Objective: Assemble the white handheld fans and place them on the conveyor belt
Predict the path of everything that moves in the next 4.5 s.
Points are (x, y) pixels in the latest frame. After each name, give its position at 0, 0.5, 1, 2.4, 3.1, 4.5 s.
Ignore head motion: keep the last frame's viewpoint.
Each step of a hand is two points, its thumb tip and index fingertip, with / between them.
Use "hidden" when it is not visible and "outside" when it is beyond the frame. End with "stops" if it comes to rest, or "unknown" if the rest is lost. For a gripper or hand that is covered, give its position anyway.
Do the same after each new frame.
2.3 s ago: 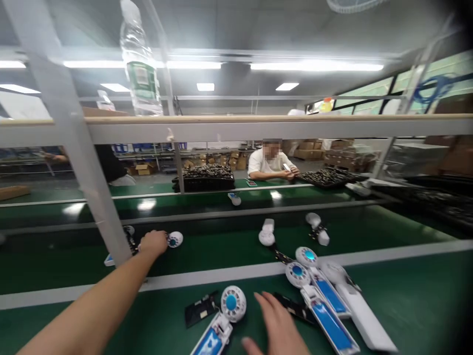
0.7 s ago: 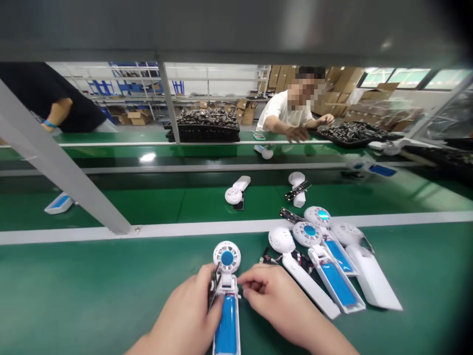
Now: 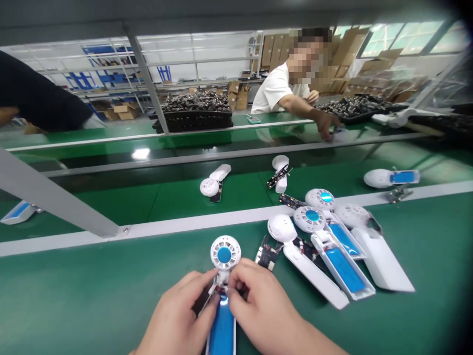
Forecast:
white handheld fan with blue battery: (223, 296) (229, 292) (232, 293) (217, 306) (217, 304) (241, 302)
left hand: (215, 293)/(226, 275) (214, 299)/(226, 278) (208, 305)/(225, 281) (226, 244)/(222, 236) (206, 298)/(210, 281) (210, 299)/(225, 280)
right hand: (237, 291)/(233, 298) (234, 291)/(233, 298) (232, 287)/(227, 296) (232, 280)/(219, 281) (229, 280)/(220, 289) (229, 288)/(231, 304)

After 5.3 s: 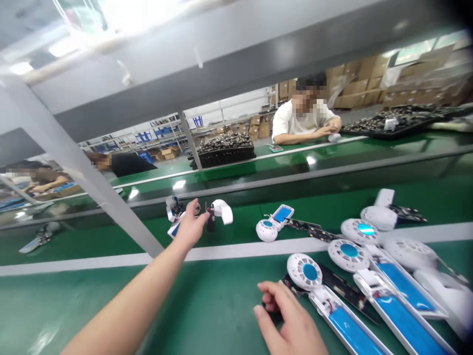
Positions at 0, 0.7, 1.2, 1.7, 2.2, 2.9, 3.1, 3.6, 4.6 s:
white handheld fan with blue battery: (178, 224) (209, 260) (249, 321) (249, 320) (250, 323) (252, 324) (253, 323) (238, 268) (222, 210)
white handheld fan with blue battery: (274, 222) (274, 222) (274, 222) (274, 222) (274, 222) (274, 222) (274, 222) (274, 222) (248, 332)
left hand: (205, 213)/(199, 202) (201, 254)/(201, 252) (235, 316)/(236, 317) (243, 308)/(240, 287) (246, 312)/(244, 298) (241, 322)/(254, 299) (240, 327)/(253, 297) (223, 242)/(224, 236) (218, 327)/(244, 299)
right hand: (262, 306)/(258, 291) (260, 305)/(254, 303) (260, 303)/(252, 296) (256, 319)/(248, 308) (258, 321)/(250, 325) (259, 319)/(257, 329) (259, 323)/(257, 331) (262, 301)/(259, 286) (259, 312)/(250, 317)

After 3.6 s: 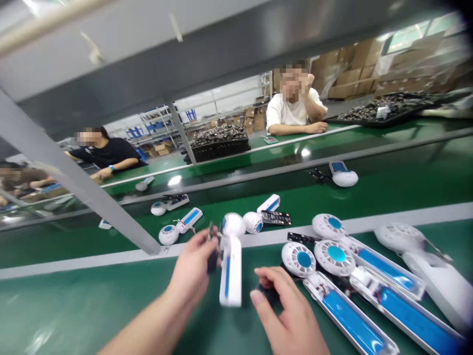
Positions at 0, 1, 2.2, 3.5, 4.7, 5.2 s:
white handheld fan with blue battery: (231, 258) (214, 202) (214, 202) (214, 202) (214, 202) hidden
white handheld fan with blue battery: (180, 226) (242, 320) (251, 319) (246, 312) (214, 276) (156, 252)
white handheld fan with blue battery: (262, 214) (262, 214) (262, 214) (262, 214) (262, 214) (239, 225)
left hand: (216, 234)/(218, 228) (213, 316)/(237, 288) (221, 325)/(231, 332) (235, 319)/(250, 295) (219, 249)/(219, 244) unknown
right hand: (256, 289)/(252, 274) (253, 299)/(244, 305) (259, 294)/(256, 304) (254, 311)/(254, 324) unknown

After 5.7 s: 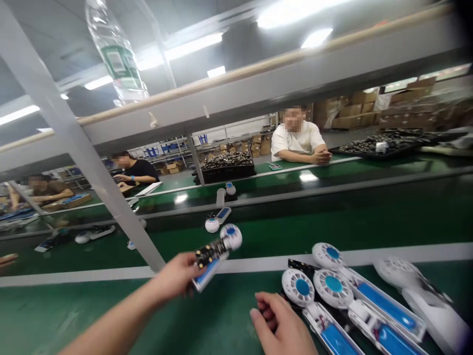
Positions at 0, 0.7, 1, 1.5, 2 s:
white handheld fan with blue battery: (217, 256) (244, 325) (229, 312) (149, 218) (149, 218)
white handheld fan with blue battery: (217, 219) (217, 219) (217, 219) (216, 231) (216, 239)
left hand: (209, 265)/(206, 268) outside/(236, 287) (229, 297)/(222, 291) unknown

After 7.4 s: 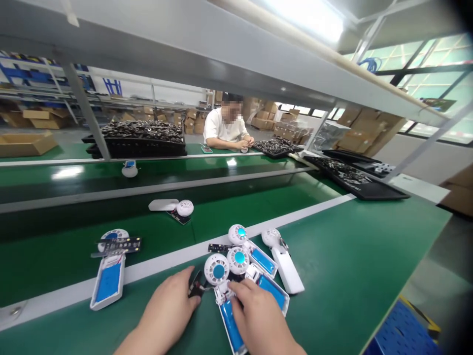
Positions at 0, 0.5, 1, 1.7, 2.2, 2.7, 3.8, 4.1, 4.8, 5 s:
white handheld fan with blue battery: (227, 304) (205, 312) (203, 332) (208, 333) (208, 328) (101, 242) stops
white handheld fan with blue battery: (257, 279) (257, 279) (257, 279) (257, 279) (257, 279) (257, 279) (219, 296) (218, 299) (221, 303) (219, 305)
left hand: (192, 296)/(199, 275) (195, 308)/(197, 299) (192, 331)/(203, 317) (191, 339)/(207, 322) (193, 328)/(201, 316) unknown
right hand: (237, 295)/(225, 287) (219, 306)/(216, 314) (208, 322)/(207, 330) (212, 327)/(210, 336) (210, 322)/(208, 331) (281, 274)/(272, 273) (229, 281)/(228, 288) (223, 287)/(222, 294) (226, 289)/(228, 296) (226, 291)/(226, 299)

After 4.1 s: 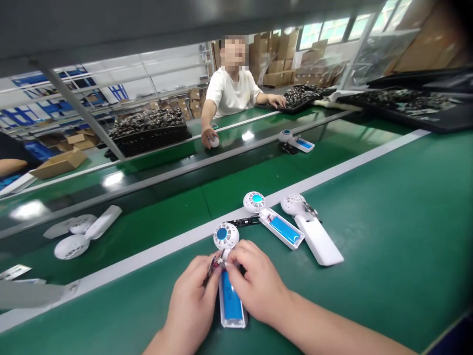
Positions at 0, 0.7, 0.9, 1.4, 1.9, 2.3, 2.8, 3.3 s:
white handheld fan with blue battery: (230, 275) (234, 279) (233, 280) (232, 281) (131, 197) stops
white handheld fan with blue battery: (273, 219) (273, 219) (273, 219) (273, 219) (269, 217) (262, 216) (225, 271) (226, 276)
left hand: (220, 269)/(228, 257) (222, 273)/(234, 256) (224, 278)/(236, 260) (226, 276)/(237, 265) (202, 215)/(198, 202) (247, 220)/(248, 226) (222, 257)/(225, 254) (222, 267)/(231, 255)
right hand: (233, 264)/(232, 271) (238, 265)/(239, 272) (238, 267)/(238, 275) (236, 266)/(235, 274) (279, 216)/(270, 211) (270, 207)/(267, 213) (235, 253)/(230, 261) (234, 262)/(234, 273)

